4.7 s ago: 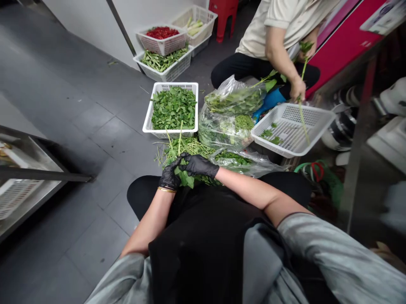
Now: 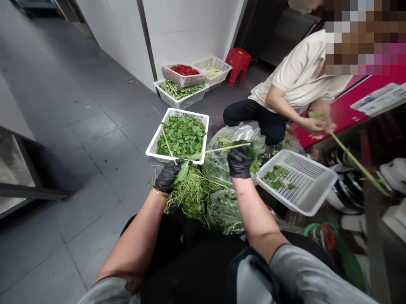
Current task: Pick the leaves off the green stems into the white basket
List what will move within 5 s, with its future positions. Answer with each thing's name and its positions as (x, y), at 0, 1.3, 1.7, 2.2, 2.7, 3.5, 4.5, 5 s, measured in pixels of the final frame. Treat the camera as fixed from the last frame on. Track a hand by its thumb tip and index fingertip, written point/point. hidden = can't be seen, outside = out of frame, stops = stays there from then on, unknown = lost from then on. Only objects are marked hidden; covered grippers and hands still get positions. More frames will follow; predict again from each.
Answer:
small bunch of leafy green stems: (183, 170) (187, 177) (189, 176) (192, 174) (198, 182) (179, 164) (189, 177) (193, 183)
right hand: (239, 143)/(235, 150) (184, 164)/(188, 166) (191, 170)/(187, 168) (190, 160)/(188, 162) (198, 173)/(196, 169) (217, 152)/(219, 159) (184, 165)/(186, 166) (187, 173)/(186, 171)

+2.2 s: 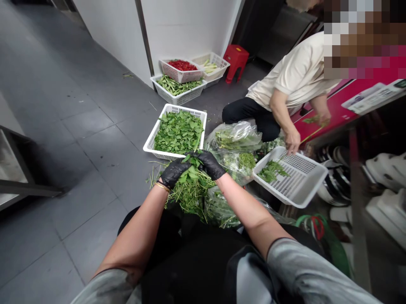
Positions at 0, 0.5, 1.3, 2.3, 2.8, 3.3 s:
small bunch of leafy green stems: (191, 168) (197, 175) (178, 158) (188, 171) (192, 176) hidden
left hand: (194, 163)/(194, 161) (196, 171)/(199, 168) (179, 154)/(176, 158) (191, 159)/(194, 158) (192, 160)/(196, 160) (188, 169)/(188, 168)
right hand: (189, 154)/(187, 156) (197, 167)/(195, 163) (215, 147)/(217, 154) (183, 159)/(184, 160) (186, 166)/(185, 165) (200, 127)/(203, 120)

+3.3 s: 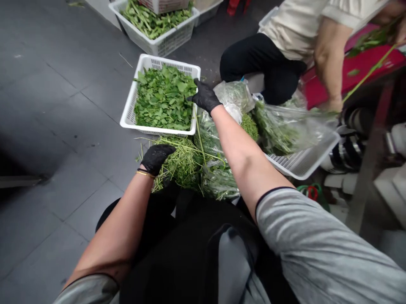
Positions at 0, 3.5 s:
left hand: (173, 150)/(173, 149) (210, 162)/(207, 150)
right hand: (186, 89)/(189, 77) (226, 160)/(224, 155)

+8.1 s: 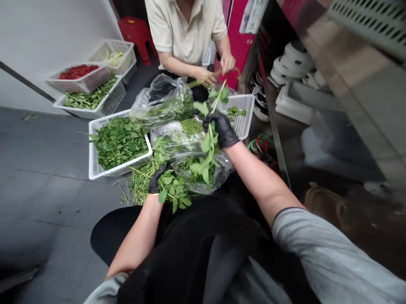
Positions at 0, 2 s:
large bunch of leafy green stems: (174, 184) (101, 170)
left hand: (167, 165)/(169, 163) (99, 165)/(99, 164)
right hand: (209, 109)/(206, 114) (98, 144)/(102, 146)

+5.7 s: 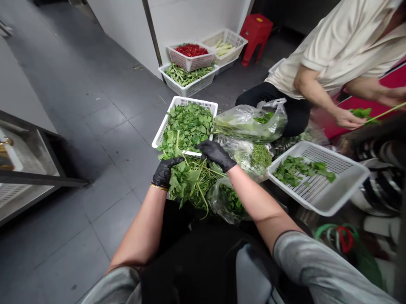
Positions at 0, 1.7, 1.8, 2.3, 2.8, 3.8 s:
large bunch of leafy green stems: (184, 171) (182, 171) (181, 171) (184, 171) (191, 175) (177, 166)
left hand: (181, 159)/(182, 159) (186, 157)/(186, 158) (186, 158)/(186, 158) (192, 161)/(190, 156) (199, 164)/(196, 156) (181, 158)/(179, 152)
right hand: (199, 147)/(197, 147) (202, 135)/(196, 140) (201, 129)/(197, 132) (196, 139)/(198, 144) (206, 141)/(200, 148) (185, 139)/(183, 137)

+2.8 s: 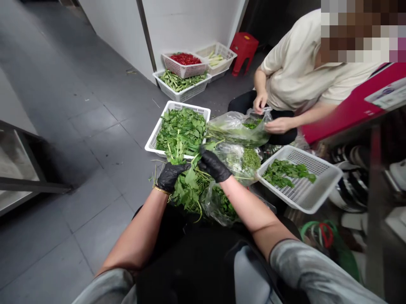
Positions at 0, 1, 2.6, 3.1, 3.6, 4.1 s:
large bunch of leafy green stems: (186, 176) (172, 167) (177, 173) (186, 177) (185, 173) (190, 179)
left hand: (193, 165)/(191, 158) (176, 160)/(174, 154) (182, 159)/(180, 159) (188, 161)/(185, 160) (181, 158)/(186, 155) (194, 167)/(191, 163)
right hand: (201, 143)/(195, 150) (180, 141)/(178, 139) (190, 123)/(194, 123) (201, 145)/(197, 148) (201, 146)/(204, 151) (201, 150)/(201, 157)

